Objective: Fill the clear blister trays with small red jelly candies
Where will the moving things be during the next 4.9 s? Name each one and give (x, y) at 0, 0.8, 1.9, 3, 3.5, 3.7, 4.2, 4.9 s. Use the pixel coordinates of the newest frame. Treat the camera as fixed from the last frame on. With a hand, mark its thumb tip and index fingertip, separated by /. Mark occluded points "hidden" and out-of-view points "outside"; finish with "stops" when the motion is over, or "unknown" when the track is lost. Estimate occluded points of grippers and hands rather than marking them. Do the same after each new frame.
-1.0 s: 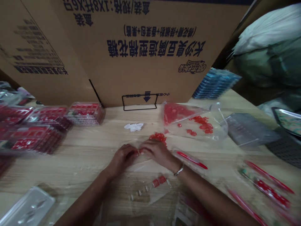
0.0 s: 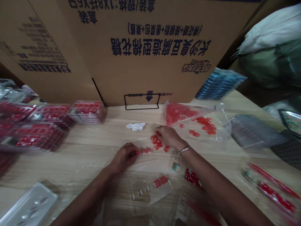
small red jelly candy: hidden (153, 206) hidden (149, 184) stops
left hand: (137, 154)/(139, 155) (153, 205)/(148, 214) (146, 185)/(150, 187) (142, 167)/(141, 161) (151, 200)/(148, 197) (153, 214)/(151, 209) (142, 225)/(153, 223) outside
right hand: (159, 135)/(156, 135) (155, 209)/(152, 206) (159, 153)/(159, 158) (156, 140)/(153, 140) (152, 201)/(144, 201) (157, 213)/(148, 212) (154, 220)/(151, 224) outside

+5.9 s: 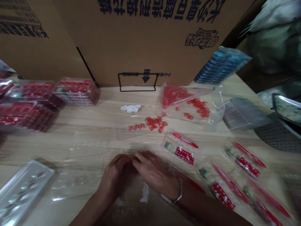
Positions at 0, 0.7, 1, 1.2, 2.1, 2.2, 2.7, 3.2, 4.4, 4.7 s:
left hand: (127, 165)/(132, 165) (135, 163)/(140, 161) (136, 160)/(139, 155) (135, 156)/(135, 149) (124, 155)/(127, 158) (124, 154)/(126, 156) (118, 162)/(123, 163) (128, 162)/(125, 160) (128, 187)/(125, 191) (116, 174)/(119, 166)
right hand: (136, 165)/(133, 164) (148, 120)/(146, 121) (149, 121)/(146, 122) (146, 146)/(141, 149) (130, 157)/(129, 161) (129, 157)/(126, 160) (131, 157)/(129, 161) (130, 166)/(127, 164) (132, 193)/(132, 190) (130, 172)/(128, 176)

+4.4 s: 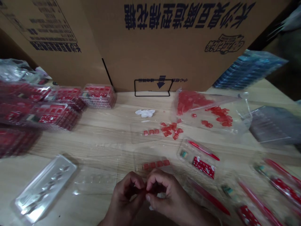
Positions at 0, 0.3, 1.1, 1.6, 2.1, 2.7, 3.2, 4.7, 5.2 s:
small red jelly candy: hidden hidden hidden hidden (150, 149) (154, 163) (143, 156) (149, 152) (133, 141)
left hand: (144, 191)/(142, 195) (131, 176)/(135, 169) (139, 169)/(143, 171) (156, 163)/(159, 162) (155, 152)/(153, 148) (159, 168)/(155, 169) (144, 151)/(145, 159) (148, 159)/(152, 156) (130, 146)/(130, 140)
right hand: (149, 198)/(149, 195) (145, 177)/(143, 180) (166, 123)/(163, 125) (164, 124)/(161, 125) (155, 150)/(153, 150) (157, 164)/(157, 169) (145, 159)/(147, 159) (150, 157)/(149, 157) (135, 144)/(137, 144)

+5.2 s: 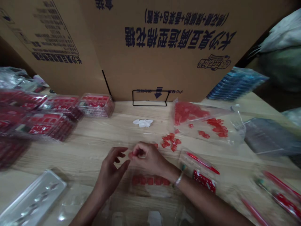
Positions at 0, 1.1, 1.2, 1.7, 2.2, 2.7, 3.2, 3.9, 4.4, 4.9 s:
small red jelly candy: (131, 154) (135, 149) stops
left hand: (127, 160)/(127, 154) (156, 200)/(151, 206) (158, 222)/outside outside outside outside outside outside outside outside
right hand: (133, 157)/(135, 158) (154, 204)/(155, 202) outside/(155, 223) outside (171, 151)/(168, 151) outside outside outside (177, 154)/(171, 149) outside

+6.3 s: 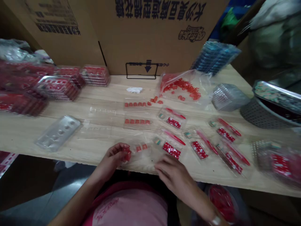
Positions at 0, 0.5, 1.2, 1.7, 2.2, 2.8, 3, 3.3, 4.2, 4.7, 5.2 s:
handful of red jelly candies: (127, 155) (126, 156) (132, 155) (137, 173) (139, 182) (153, 188) (150, 182) (142, 189) (116, 166) (124, 167) (127, 181)
clear blister tray: (137, 150) (133, 148) (135, 148) (135, 148) (135, 148) (135, 148) (135, 148) (135, 148) (131, 150) (131, 153) (131, 153)
left hand: (129, 151)/(128, 148) (129, 155)/(128, 152) (135, 156)/(130, 149) (137, 173)/(136, 163) (142, 186)/(136, 172) (154, 189)/(150, 181) (153, 190)/(149, 181) (143, 188)/(142, 188) (120, 153)/(123, 155) (124, 168)/(126, 160) (129, 182)/(127, 181)
right hand: (158, 168)/(155, 171) (134, 150)/(133, 151) (182, 196)/(181, 197) (181, 173)/(181, 170) (189, 173)/(186, 172) (153, 191)/(151, 186) (149, 188)/(147, 184) (143, 190)/(143, 189) (131, 155)/(128, 153) (126, 165)/(125, 168) (131, 183)/(131, 187)

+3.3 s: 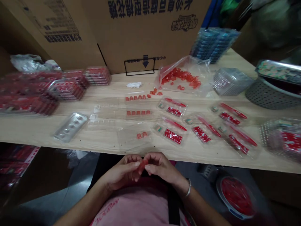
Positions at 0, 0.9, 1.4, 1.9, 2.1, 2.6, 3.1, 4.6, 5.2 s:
handful of red jelly candies: (142, 166) (119, 150) (126, 149) (129, 162) (120, 180) hidden hidden hidden hidden
left hand: (142, 163)/(142, 166) (121, 139)/(125, 141) (125, 148)/(127, 144) (130, 160)/(129, 161) (126, 168)/(126, 170) (117, 167)/(115, 168) (128, 167)/(133, 169) (120, 146)/(120, 136) (125, 144)/(128, 144)
right hand: (143, 166)/(143, 167) (132, 142)/(130, 141) (128, 149)/(127, 151) (133, 164)/(133, 167) (131, 157)/(134, 159) (146, 170)/(143, 172) (145, 170)/(142, 173) (124, 143)/(125, 146) (131, 139)/(130, 140)

